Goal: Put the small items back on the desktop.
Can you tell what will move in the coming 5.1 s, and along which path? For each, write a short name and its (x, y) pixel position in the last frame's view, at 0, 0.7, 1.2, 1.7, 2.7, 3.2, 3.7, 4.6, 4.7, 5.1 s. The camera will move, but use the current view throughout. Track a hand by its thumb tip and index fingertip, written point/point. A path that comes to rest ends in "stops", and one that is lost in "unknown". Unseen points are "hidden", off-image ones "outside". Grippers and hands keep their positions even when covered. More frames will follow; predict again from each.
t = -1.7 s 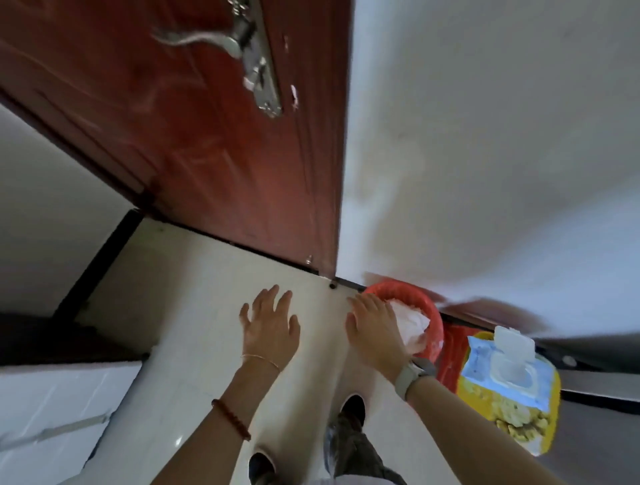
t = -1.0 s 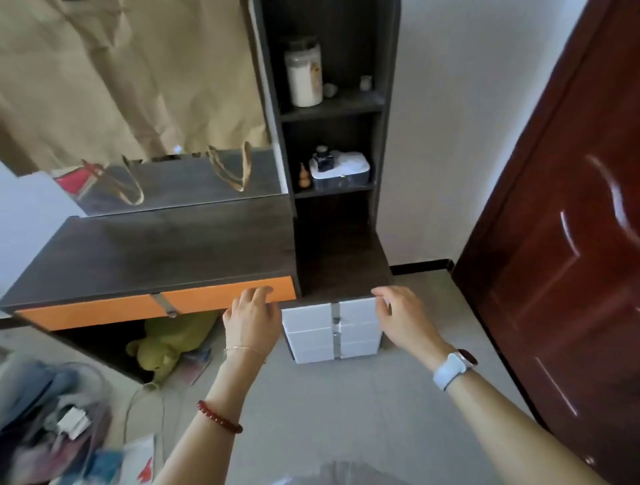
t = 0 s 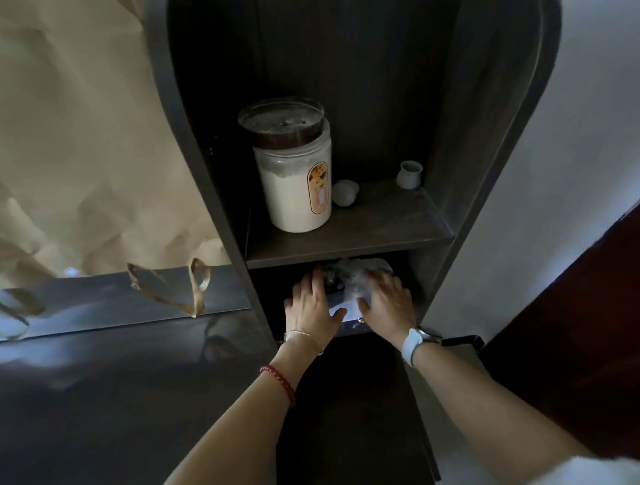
black ink bottle: (331, 281) (264, 405) (247, 415) (142, 432) outside outside stops
small clear plastic case: (358, 276) (343, 417) (334, 413) (343, 412) stops
left hand: (341, 303)/(314, 262) (280, 420)/(257, 381) (263, 430)/(239, 395) (163, 444)/(132, 411) outside outside (16, 377)/(28, 358) (313, 327)/(297, 279) (313, 326)/(295, 279) (301, 343)/(300, 304)
right hand: (361, 295)/(365, 268) (364, 449)/(356, 409) (351, 420)/(338, 386) (217, 420)/(214, 408) outside outside (49, 388)/(73, 367) (366, 303)/(379, 281) (365, 301)/(384, 278) (363, 312)/(379, 300)

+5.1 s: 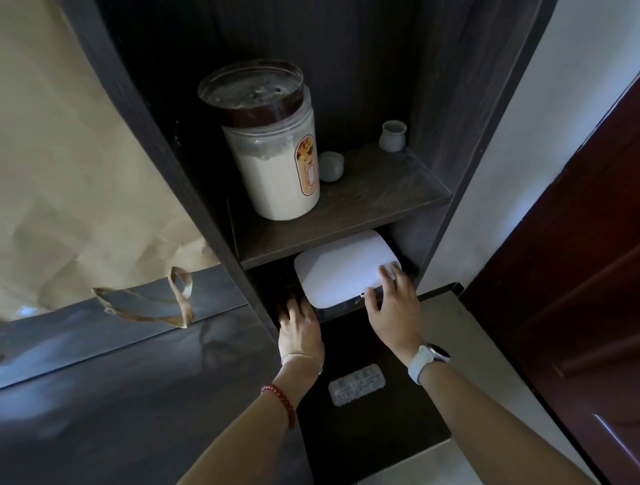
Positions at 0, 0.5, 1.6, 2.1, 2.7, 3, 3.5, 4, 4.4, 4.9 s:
storage box with white lid: (346, 271) (348, 271) (183, 444) (68, 460) (82, 450) (87, 438) stops
small tan gourd: hidden hidden outside outside outside (24, 446) (219, 351) (239, 334) stops
left hand: (307, 331)/(298, 292) (321, 324)/(313, 300) outside/(132, 437) outside/(16, 482) outside/(20, 476) (34, 462)/(31, 409) (190, 374)/(194, 333) (213, 378)/(216, 341) (238, 379)/(248, 348) (267, 320)/(246, 284)
right hand: (366, 288)/(377, 272) (368, 275)/(403, 264) (214, 459)/(245, 442) (97, 473)/(132, 446) (112, 457)/(148, 426) (70, 433)/(86, 424) (214, 352)/(226, 348) (236, 351)/(257, 334) (292, 350)/(302, 332) (287, 296)/(293, 262)

